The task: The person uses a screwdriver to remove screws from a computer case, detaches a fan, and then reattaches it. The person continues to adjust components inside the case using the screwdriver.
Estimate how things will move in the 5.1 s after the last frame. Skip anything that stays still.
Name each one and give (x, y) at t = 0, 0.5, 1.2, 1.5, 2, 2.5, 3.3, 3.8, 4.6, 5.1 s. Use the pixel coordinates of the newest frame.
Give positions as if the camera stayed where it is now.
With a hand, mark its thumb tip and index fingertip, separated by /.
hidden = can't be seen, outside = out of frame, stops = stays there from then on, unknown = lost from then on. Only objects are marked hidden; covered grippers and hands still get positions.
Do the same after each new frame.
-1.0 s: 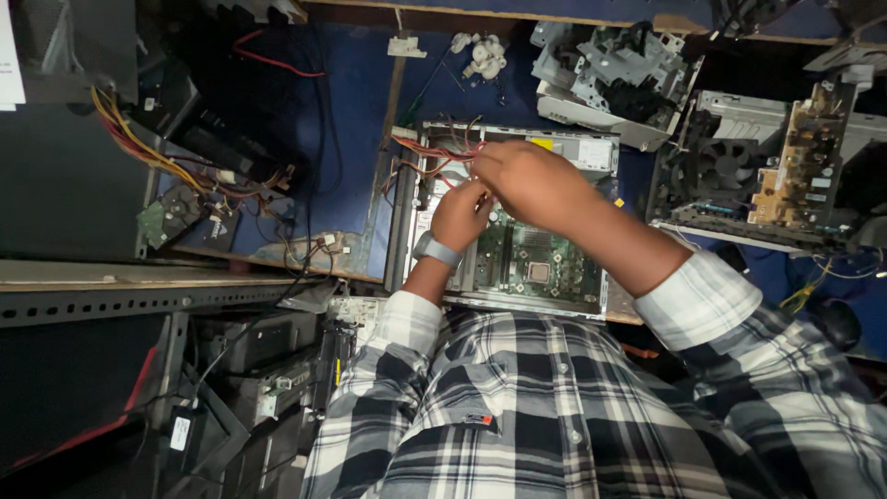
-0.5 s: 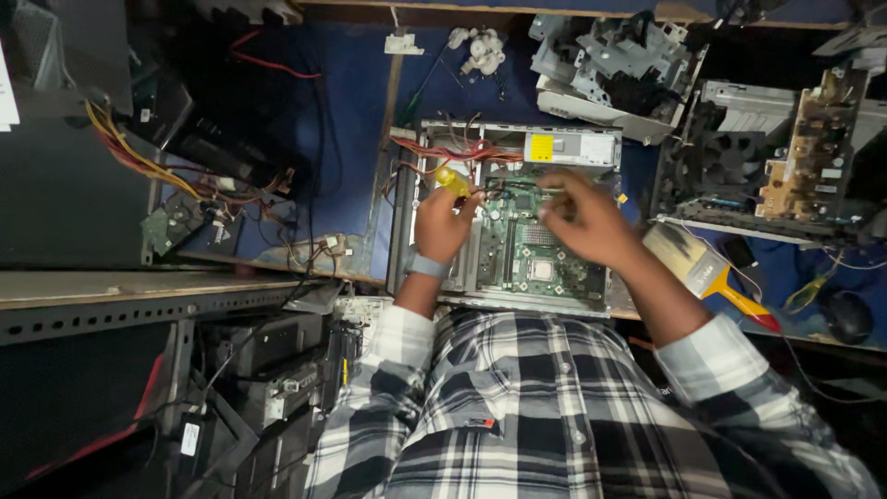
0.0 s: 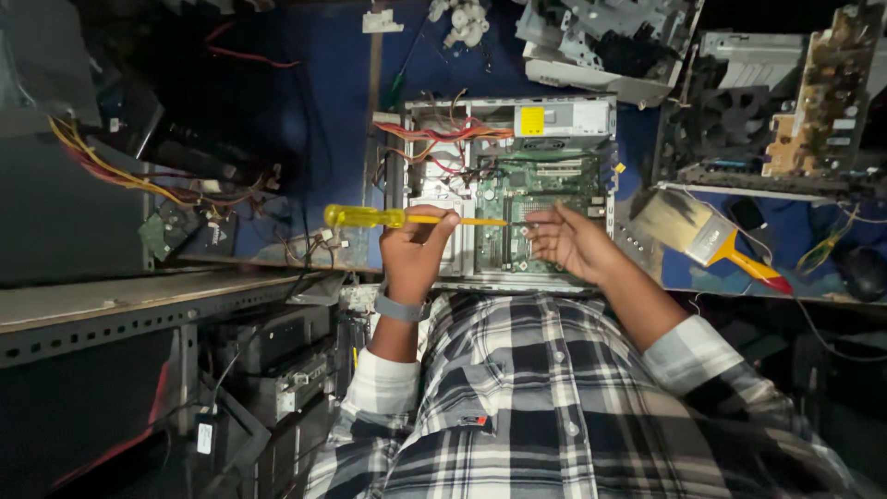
yellow-handled screwdriver: (413, 219) (384, 248) (408, 252) (410, 253) (390, 258) (399, 256) (411, 251) (430, 240) (448, 210) (460, 201)
small metal screw: (528, 225) (631, 242) hidden hidden hidden hidden hidden hidden hidden hidden
left hand: (453, 219)/(445, 216) (422, 243)/(414, 240) (438, 249)/(433, 247) (441, 249)/(435, 246) (422, 249)/(415, 247) (426, 250)/(418, 247) (435, 243)/(431, 236) (453, 230)/(452, 221) (472, 192)/(471, 185) (480, 192)/(481, 186)
right hand: (559, 205)/(532, 220) (651, 236)/(657, 229) (650, 262)/(648, 259) (638, 272)/(645, 263) (655, 284)/(653, 282) (630, 263)/(638, 257) (590, 256)/(618, 240) stops

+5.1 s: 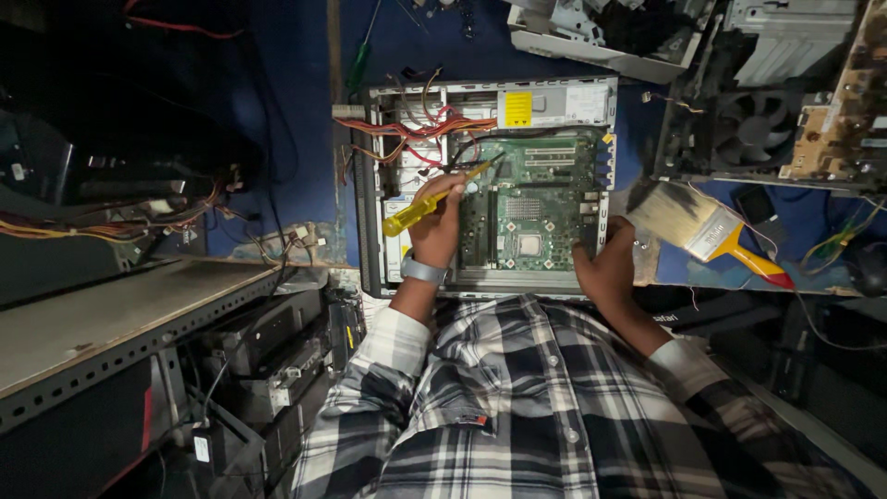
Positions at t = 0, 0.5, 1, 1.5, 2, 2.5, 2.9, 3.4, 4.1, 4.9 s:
yellow-handled screwdriver: (438, 198) (443, 199) (491, 114) hidden hidden hidden (513, 121) (515, 123) (508, 113) (508, 121)
left hand: (460, 188)/(461, 181) (467, 186)/(467, 180) (512, 129)/(499, 122) (512, 113)/(508, 106) (518, 132)/(522, 114) (514, 124)/(510, 115) (520, 124)/(510, 108) (526, 129)/(519, 109) (516, 125)/(510, 110) (513, 127)/(506, 111)
right hand: (578, 244)/(609, 220) (575, 244)/(609, 221) (571, 230)/(609, 200) (475, 59)/(494, 79) (477, 73)/(525, 109) (515, 133)/(509, 111) (534, 133)/(533, 111) (532, 141)/(514, 122) (522, 132)/(526, 108) (528, 149)/(505, 103)

